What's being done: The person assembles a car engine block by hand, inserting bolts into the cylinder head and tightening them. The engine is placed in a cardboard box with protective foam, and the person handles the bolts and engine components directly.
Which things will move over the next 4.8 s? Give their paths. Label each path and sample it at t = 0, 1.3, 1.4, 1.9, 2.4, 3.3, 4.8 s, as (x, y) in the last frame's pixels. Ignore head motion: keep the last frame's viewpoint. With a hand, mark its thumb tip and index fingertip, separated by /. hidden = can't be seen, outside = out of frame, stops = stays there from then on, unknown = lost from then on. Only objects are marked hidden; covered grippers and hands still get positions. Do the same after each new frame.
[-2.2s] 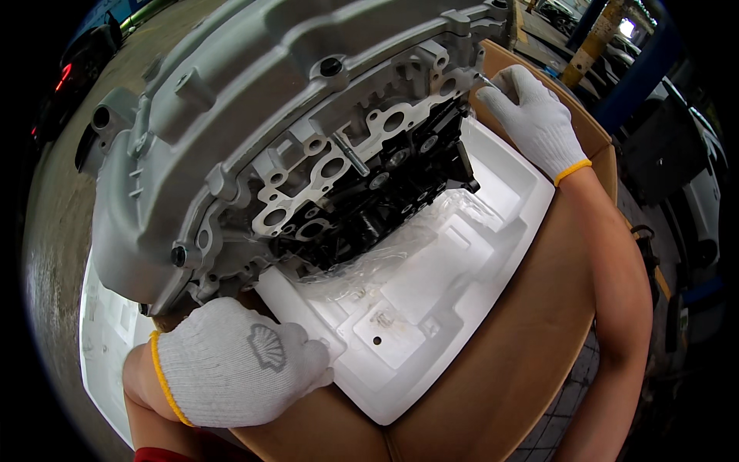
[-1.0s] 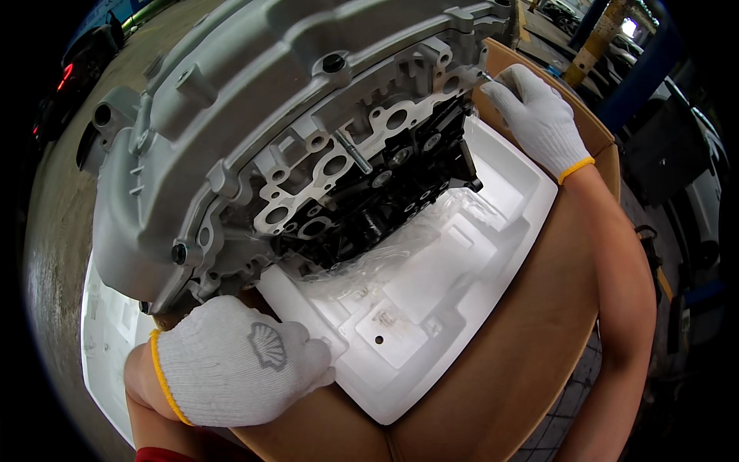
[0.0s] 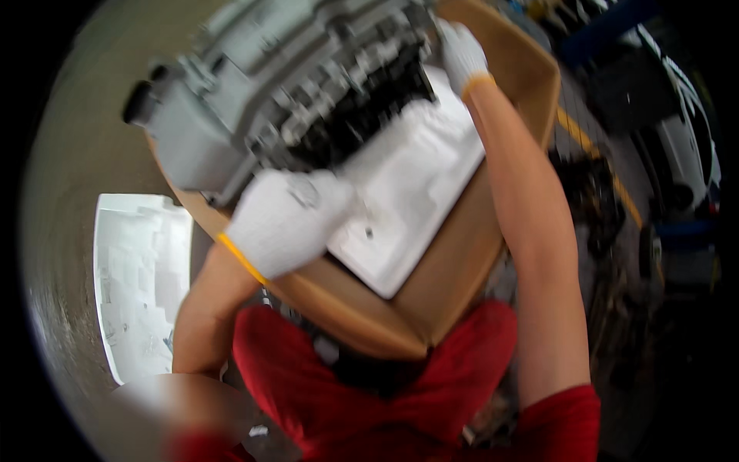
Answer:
handful of silver stud bolts: hidden hidden hidden (388, 113) (386, 107) (393, 94) hidden
left hand: (336, 208)/(330, 206) (314, 183)/(307, 179) (293, 176)/(288, 179) (387, 60)/(415, 91) (377, 57)/(414, 76) (393, 52)/(412, 59) (418, 92)/(418, 113)
right hand: (428, 20)/(420, 29) (425, 15)/(411, 24) (408, 15)/(390, 26) (441, 3)/(424, 19) (420, 73)/(409, 69) (407, 110)/(407, 72) (479, 15)/(465, 19)

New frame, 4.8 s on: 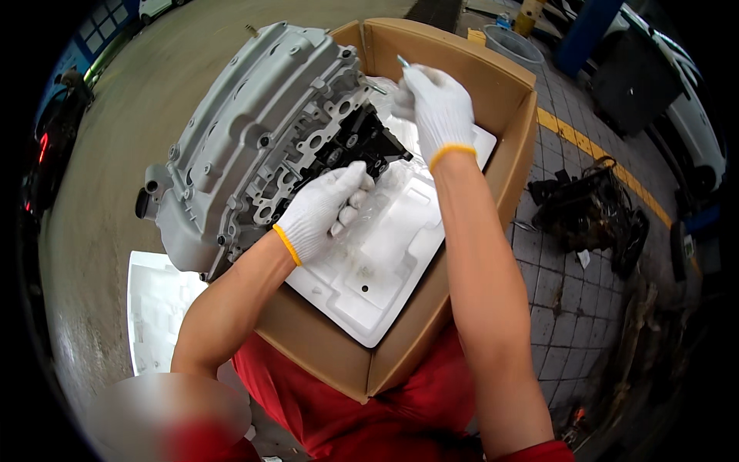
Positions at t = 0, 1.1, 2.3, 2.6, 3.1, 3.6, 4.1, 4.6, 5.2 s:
silver stud bolt: (404, 64) (369, 83) hidden hidden hidden hidden hidden hidden hidden
left hand: (362, 169)/(367, 188) (364, 256)/(354, 249) (395, 233)/(404, 219) (393, 230)/(411, 212) (390, 236)/(422, 211) (380, 233)/(389, 225) (403, 229)/(428, 203) (373, 251)/(386, 231) (377, 249)/(377, 238)
right hand: (409, 75)/(403, 80) (376, 90)/(378, 85) (394, 80)/(391, 90) (390, 80)/(389, 89) (402, 71)/(393, 82) (388, 79)/(387, 78) (393, 73)/(382, 87) (389, 68)/(375, 88) (397, 67)/(374, 90)

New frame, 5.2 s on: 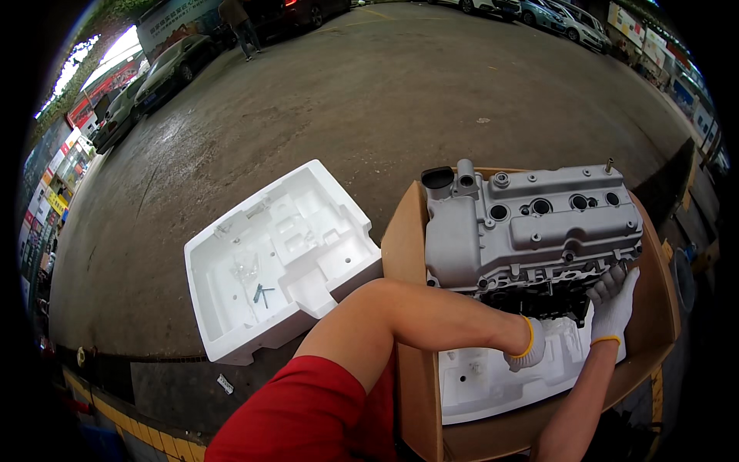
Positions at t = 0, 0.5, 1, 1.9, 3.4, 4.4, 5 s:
left hand: (511, 366)/(515, 357) (512, 358)/(514, 356) (525, 364)/(530, 362) (517, 361)/(518, 360) (510, 361)/(509, 353) (512, 360)/(511, 355) (525, 369)/(526, 366)
right hand: (637, 266)/(611, 264) (633, 267)/(623, 269) (631, 270)/(621, 272) (635, 270)/(623, 272) (625, 265)/(618, 270) (631, 262)/(617, 272) (627, 267)/(630, 267)

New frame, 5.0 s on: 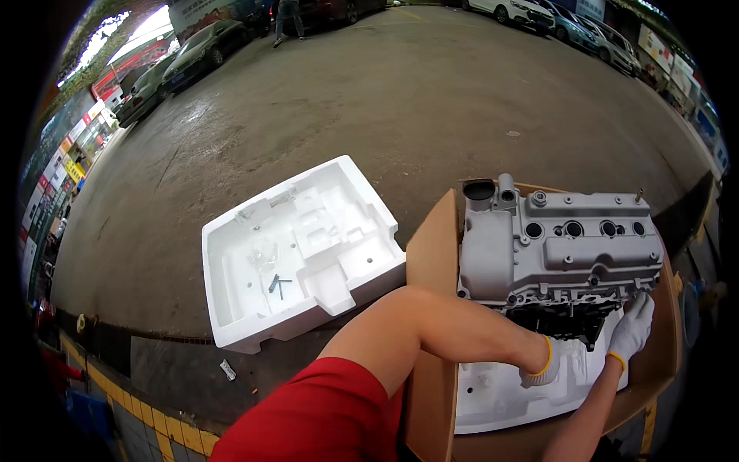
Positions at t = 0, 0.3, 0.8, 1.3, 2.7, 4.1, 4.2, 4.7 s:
left hand: (534, 386)/(534, 383) (538, 384)/(539, 382) (559, 384)/(564, 383) (570, 381)/(575, 379) (525, 387)/(532, 387) (544, 389)/(538, 379) (553, 392)/(545, 382) (600, 329)/(590, 360)
right hand: (642, 295)/(644, 295) (645, 291)/(635, 293) (642, 292)/(643, 292) (645, 291)/(635, 290) (641, 298)/(645, 297) (637, 292)/(633, 299) (641, 293)/(634, 299) (657, 306)/(630, 319)

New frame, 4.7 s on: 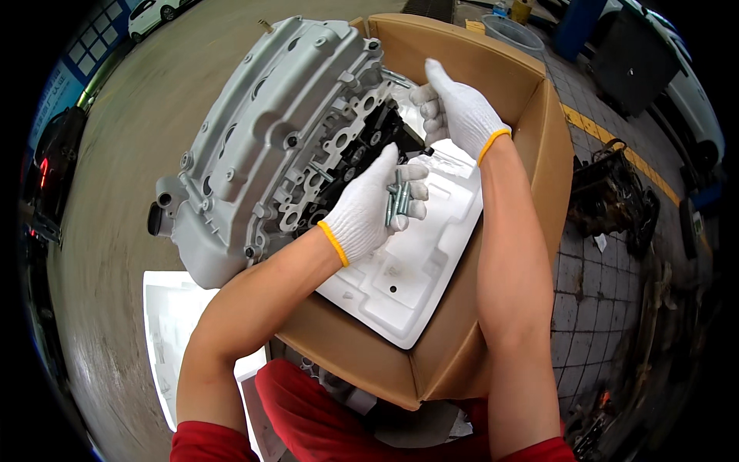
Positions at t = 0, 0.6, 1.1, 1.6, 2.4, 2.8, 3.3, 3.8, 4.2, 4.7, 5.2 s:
handful of silver stud bolts: (397, 199) (399, 188) (379, 173) (375, 174) (360, 167) hidden hidden hidden hidden hidden hidden
silver stud bolt: hidden (390, 163) (398, 162) (392, 161) (385, 159) (388, 109) (384, 104) (384, 104) (381, 101) hidden hidden
left hand: (392, 147)/(422, 175) (401, 170)/(414, 154) (394, 156)/(393, 151) (390, 162)/(385, 157) (387, 161)/(382, 151) (434, 265)/(435, 260) (415, 275)/(417, 273) (414, 274)/(414, 273) (416, 278)/(417, 275) (404, 276)/(410, 268) (372, 269)/(379, 266)
right hand: (428, 62)/(417, 101) (403, 130)/(401, 139) (397, 194)/(393, 193) (399, 172)/(397, 176) (399, 168)/(396, 163) (400, 116)/(400, 107) (394, 112)/(398, 101) (393, 114)/(402, 97) (393, 106)/(392, 114) (394, 132)/(402, 132) (343, 109)/(354, 103)

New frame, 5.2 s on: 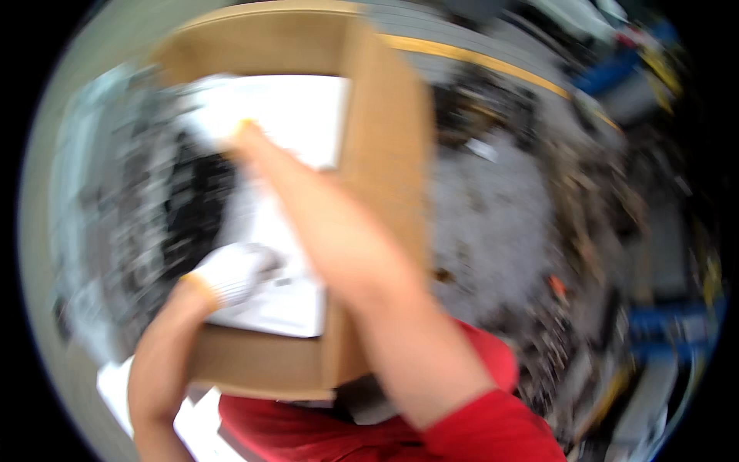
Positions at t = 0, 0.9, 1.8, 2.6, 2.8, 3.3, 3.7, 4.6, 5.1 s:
left hand: (267, 271)/(274, 265) (307, 252)/(313, 249) (306, 264)/(311, 259) (306, 267)/(312, 259) (306, 267)/(313, 259) (308, 265)/(313, 260) (308, 266)/(312, 260) (306, 269)/(308, 262) (300, 267)/(304, 261)
right hand: (192, 124)/(205, 112) (249, 86)/(245, 89) (237, 113)/(247, 111) (238, 94)/(243, 113) (235, 91)/(244, 117) (236, 105)/(245, 119) (228, 96)/(239, 119) (234, 102)/(245, 109) (227, 110)/(242, 100)

